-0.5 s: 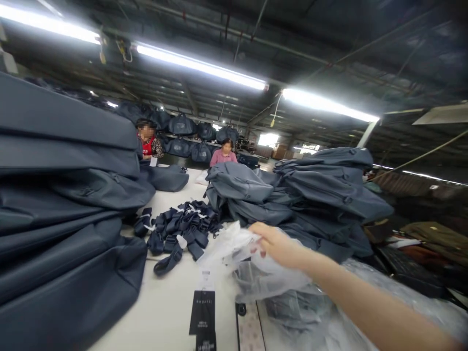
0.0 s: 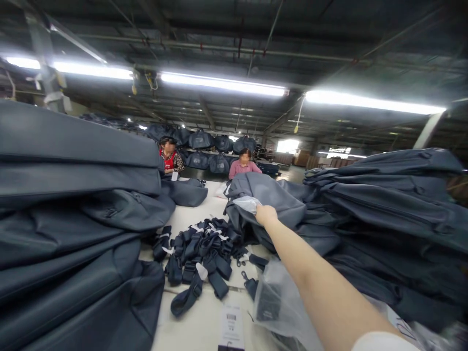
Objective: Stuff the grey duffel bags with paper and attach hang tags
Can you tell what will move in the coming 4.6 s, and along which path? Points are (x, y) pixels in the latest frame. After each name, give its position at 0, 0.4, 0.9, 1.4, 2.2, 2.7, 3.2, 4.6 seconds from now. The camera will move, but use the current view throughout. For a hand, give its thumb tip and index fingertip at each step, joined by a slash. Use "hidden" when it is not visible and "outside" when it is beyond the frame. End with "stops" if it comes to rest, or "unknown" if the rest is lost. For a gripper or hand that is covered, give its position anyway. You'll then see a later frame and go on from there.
grey duffel bag: (265, 200) (264, 194) outside hidden outside hidden hidden outside
crumpled white paper: (247, 204) (280, 120) outside hidden hidden hidden hidden hidden
right hand: (253, 211)/(259, 208) (273, 135)/(272, 139) unknown

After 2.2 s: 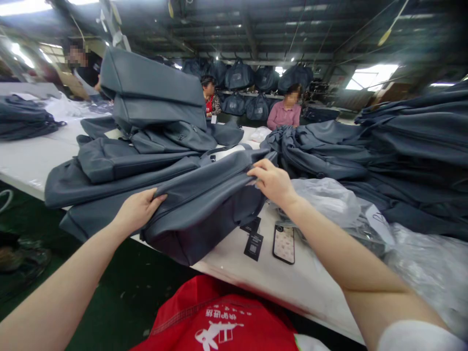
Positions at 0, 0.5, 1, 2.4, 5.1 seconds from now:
grey duffel bag: (205, 207) (228, 208) (230, 217) (196, 209) (220, 215)
left hand: (167, 196)/(167, 197) (253, 190)/(257, 189) (269, 184)/(269, 185) (165, 216)/(166, 205) (161, 226)/(167, 204)
right hand: (259, 179)/(247, 175) (264, 205)/(255, 197) (267, 207)/(255, 198) (226, 175)/(208, 171) (231, 149)/(234, 149)

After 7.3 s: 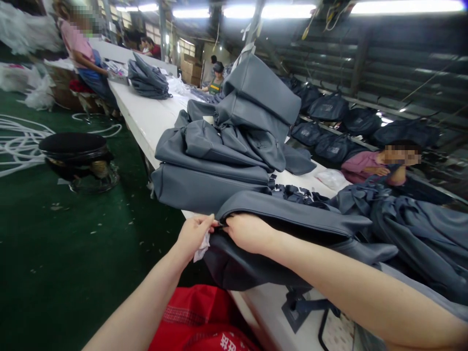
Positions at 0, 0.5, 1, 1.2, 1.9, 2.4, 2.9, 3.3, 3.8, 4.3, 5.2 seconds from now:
grey duffel bag: (289, 244) (285, 244) (285, 246) (276, 245) (277, 247) (271, 249) (273, 248) (278, 252) (271, 255) (267, 252) (274, 240)
crumpled white paper: (202, 248) (196, 257) (196, 248) (192, 239) (275, 221) (277, 236) (279, 249) (281, 259) (326, 228) (315, 224) (203, 273)
bundled dark shoulder strap: (221, 225) (210, 232) (220, 228) (225, 226) hidden hidden hidden hidden hidden hidden hidden
left hand: (211, 216)/(215, 226) (211, 234)/(206, 240) (206, 237)/(207, 240) (204, 233)/(204, 233) (311, 213)/(308, 221) (338, 202)/(340, 205) (274, 248)/(279, 245) (294, 262)/(300, 261) (361, 244)/(352, 242) (350, 237)/(343, 233) (211, 236)/(203, 228)
right hand: (225, 229)/(229, 231) (215, 233)/(222, 241) (215, 236)/(218, 239) (238, 228)/(234, 217) (334, 285)/(327, 257) (342, 283)/(333, 279) (342, 283)/(329, 276) (351, 286)/(334, 275) (339, 278)/(327, 270) (361, 275)/(369, 247) (357, 245)/(359, 223)

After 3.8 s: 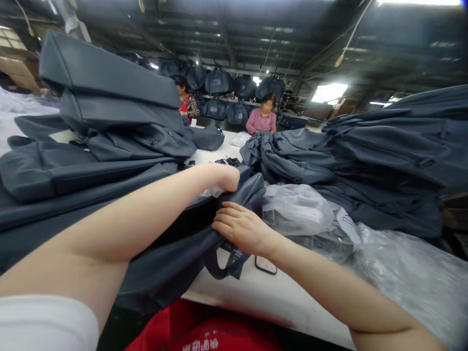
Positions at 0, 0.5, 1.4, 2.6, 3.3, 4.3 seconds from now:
grey duffel bag: (186, 244) (185, 242) (173, 232) stops
crumpled white paper: (212, 192) (207, 193) (71, 348) (193, 328) (224, 252) (225, 299)
set of black and white hang tags: (234, 258) (234, 258) (234, 258) (233, 252) (255, 260) (254, 299)
left hand: (234, 189)/(233, 190) (230, 188)/(229, 186) (58, 299)/(61, 291) (204, 302)/(207, 309) (239, 247)/(230, 225) (252, 280)/(249, 276)
right hand: (218, 229)/(213, 228) (235, 214)/(227, 192) (214, 197)/(205, 180) (236, 243)/(242, 244) (262, 245)/(264, 252) (266, 242)/(266, 251)

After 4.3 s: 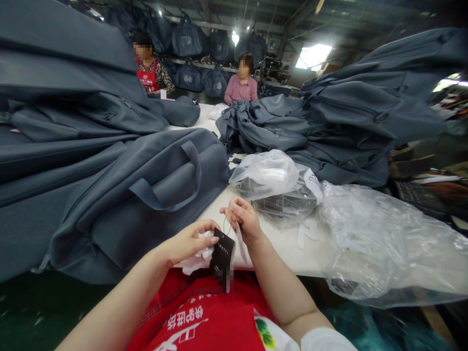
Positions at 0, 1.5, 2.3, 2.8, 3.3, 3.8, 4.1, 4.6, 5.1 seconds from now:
grey duffel bag: (139, 203) (139, 203) (139, 203) (139, 203) (139, 203) (139, 203) (145, 197) (148, 199) (150, 204)
crumpled white paper: (196, 258) (184, 253) (174, 277) (169, 261) (74, 296) hidden hidden hidden hidden
set of black and white hang tags: (222, 253) (200, 249) (198, 273) (181, 268) (109, 289) (74, 217) (101, 205) (72, 180) (100, 199)
left hand: (220, 239)/(220, 237) (200, 238)/(203, 236) (200, 257)/(209, 240) (180, 233)/(178, 229) (97, 244)/(114, 251) (90, 172)/(95, 181) (112, 164)/(123, 169) (120, 193)/(121, 179) unknown
right hand: (232, 204)/(235, 213) (208, 235)/(208, 240) (233, 179)/(234, 183) (179, 210)/(179, 214) (139, 232)/(144, 243) (126, 154)/(122, 154) (119, 172)/(107, 169) (127, 159)/(130, 164) (144, 169)/(148, 173)

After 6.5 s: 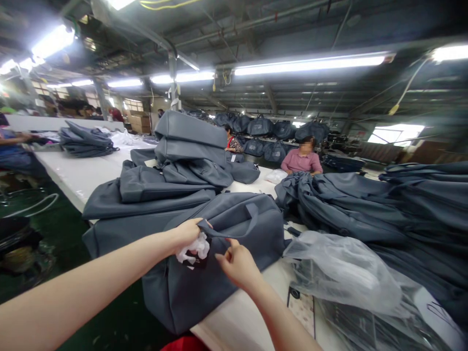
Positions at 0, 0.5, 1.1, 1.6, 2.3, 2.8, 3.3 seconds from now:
grey duffel bag: (214, 255) (215, 255) (215, 257) (212, 254) (217, 249) (222, 245) (228, 242)
crumpled white paper: (193, 250) (197, 246) (192, 258) (178, 233) (118, 250) (155, 294) hidden
set of black and white hang tags: (196, 259) (205, 265) (223, 252) (219, 251) (220, 258) (225, 256) hidden
left hand: (206, 229)/(213, 229) (215, 229)/(215, 232) (206, 231)/(213, 228) (199, 214)/(195, 218) (154, 234)/(146, 230) (174, 253)/(176, 254) (196, 250)/(197, 238)
right hand: (217, 254)/(217, 250) (195, 342)/(192, 285) (228, 250)/(241, 235) (218, 257)/(220, 263) (236, 280)/(237, 291) (244, 257)/(243, 259) (259, 264)/(259, 253)

